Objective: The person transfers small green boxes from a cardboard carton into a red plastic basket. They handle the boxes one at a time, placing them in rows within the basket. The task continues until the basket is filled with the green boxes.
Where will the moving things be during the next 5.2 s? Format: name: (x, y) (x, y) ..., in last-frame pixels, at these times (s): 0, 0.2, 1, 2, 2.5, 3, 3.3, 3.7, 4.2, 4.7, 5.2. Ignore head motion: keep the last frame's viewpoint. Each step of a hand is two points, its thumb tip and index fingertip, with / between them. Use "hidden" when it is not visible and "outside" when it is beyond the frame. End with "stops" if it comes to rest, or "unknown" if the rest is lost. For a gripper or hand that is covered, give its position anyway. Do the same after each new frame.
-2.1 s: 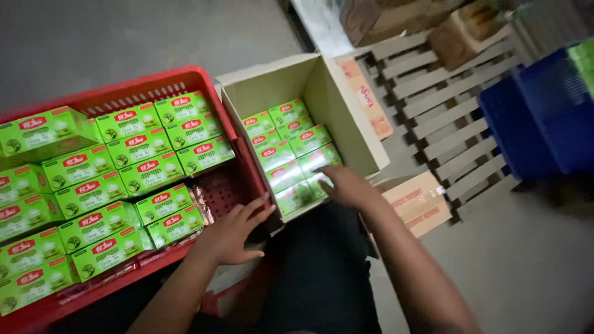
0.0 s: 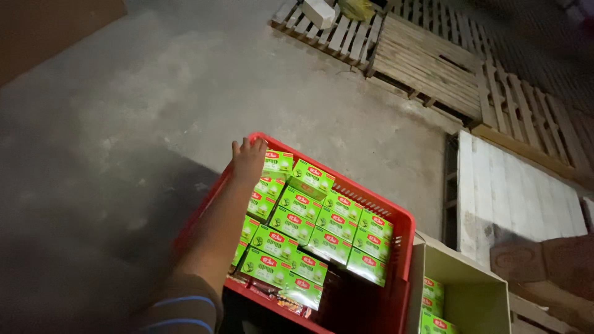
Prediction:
small green tea box: (276, 163) (275, 163) outside (441, 303) (407, 293) (412, 293) (419, 300) stops
left hand: (257, 159)/(264, 144) (261, 173)/(265, 146) outside outside outside outside outside outside outside (298, 237)/(302, 230) (299, 190)/(299, 163)

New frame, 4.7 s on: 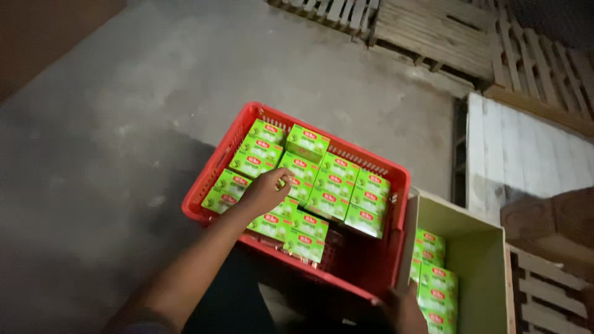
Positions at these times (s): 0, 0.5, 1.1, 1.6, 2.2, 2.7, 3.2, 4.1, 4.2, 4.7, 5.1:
small green tea box: (307, 143) (307, 141) (303, 148) (340, 247) outside (477, 290) (435, 249) (436, 260) stops
left hand: (289, 184)/(293, 179) (292, 148)/(291, 123) (292, 159)/(288, 135) (336, 260)/(330, 224) outside/(411, 301) (375, 311)/(398, 290) (374, 306)/(396, 291) stops

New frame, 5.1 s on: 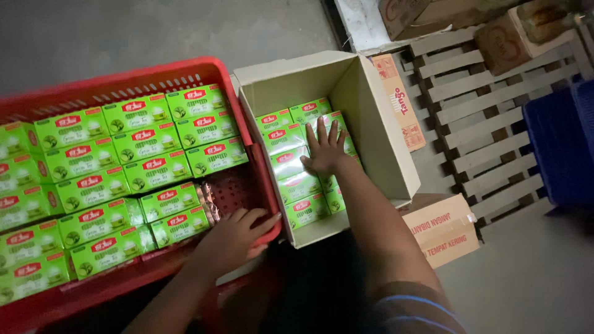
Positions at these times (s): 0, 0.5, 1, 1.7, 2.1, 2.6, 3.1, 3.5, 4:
left hand: (266, 248)/(279, 218) (264, 252)/(272, 225) (250, 277)/(244, 243) (251, 278)/(245, 246) (254, 270)/(246, 244) (254, 270)/(243, 244) (243, 269)/(231, 251) (142, 275)/(147, 258) (93, 280)/(81, 243)
right hand: (301, 158)/(309, 126) (317, 256)/(321, 226) (329, 236)/(325, 227) (338, 244)/(327, 244) (327, 236)/(320, 237) (326, 235)/(319, 235) (310, 261)/(299, 237) (270, 251)/(274, 212) (262, 249)/(269, 216)

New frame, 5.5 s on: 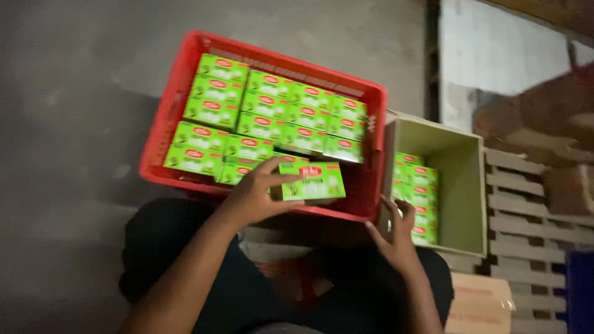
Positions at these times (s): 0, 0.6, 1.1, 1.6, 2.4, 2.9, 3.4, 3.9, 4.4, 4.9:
small green tea box: (310, 181) (431, 224) (422, 153) (402, 148) stops
left hand: (298, 204)/(302, 178) (374, 247)/(394, 206) (363, 236)/(392, 210) (358, 234)/(384, 213) (368, 231)/(393, 211) (368, 231)/(395, 211) (367, 231)/(393, 210) (366, 231)/(391, 211) (367, 229)/(391, 212) (368, 228)/(397, 210)
right hand: (365, 227)/(380, 198) (438, 250)/(453, 214) (431, 170)/(438, 146) (409, 163)/(409, 131) (380, 165)/(387, 143) (422, 158)/(418, 147) (408, 184)/(408, 157) (410, 185)/(412, 154) (416, 178)/(413, 160) (416, 177)/(414, 159)

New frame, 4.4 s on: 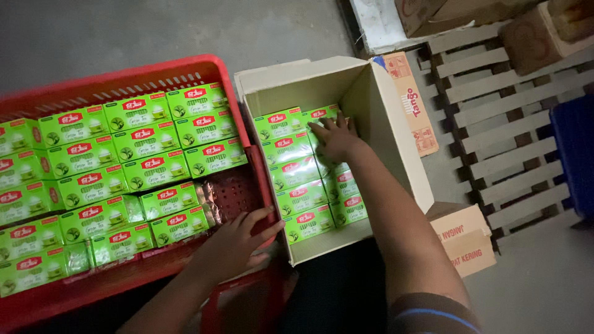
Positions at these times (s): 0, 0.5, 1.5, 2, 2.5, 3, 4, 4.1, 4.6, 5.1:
small green tea box: (95, 219) (95, 219) (95, 219) (106, 213) (87, 232) (170, 300) (340, 135) (336, 118) (328, 110) (327, 113)
left hand: (266, 254)/(282, 223) (265, 254)/(284, 221) (123, 284)/(128, 272) (101, 234)/(73, 213) (81, 260)/(60, 224) outside/(146, 317) (269, 266)/(282, 223) (271, 261)/(283, 222) stops
right hand: (318, 147)/(308, 124) (321, 143)/(310, 120) (320, 226)/(315, 219) (329, 217)/(321, 210) (328, 215)/(320, 208) (224, 332)/(205, 296) (350, 159)/(346, 122) (346, 138)/(336, 107) (330, 134)/(321, 93) (318, 139)/(318, 111)

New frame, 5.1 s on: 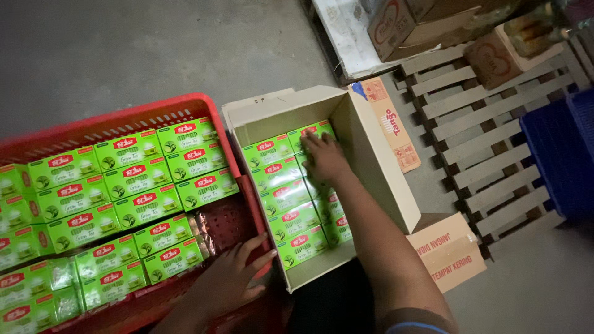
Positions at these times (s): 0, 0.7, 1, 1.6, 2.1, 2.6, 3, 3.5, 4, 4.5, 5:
left hand: (263, 287)/(273, 253) (263, 289)/(275, 253) (264, 287)/(275, 253) (264, 287)/(277, 255) (265, 284)/(277, 252) (264, 282)/(278, 248) (264, 293)/(268, 257) outside outside outside (8, 327)/(8, 297)
right hand: (303, 163)/(302, 137) (299, 165)/(300, 140) (293, 164)/(295, 139) (290, 173)/(288, 145) (323, 207)/(307, 167) (325, 198)/(320, 191) (323, 244)/(328, 242) (284, 258)/(281, 245) (248, 267)/(260, 242) (259, 257)/(271, 241) (257, 258)/(269, 240)

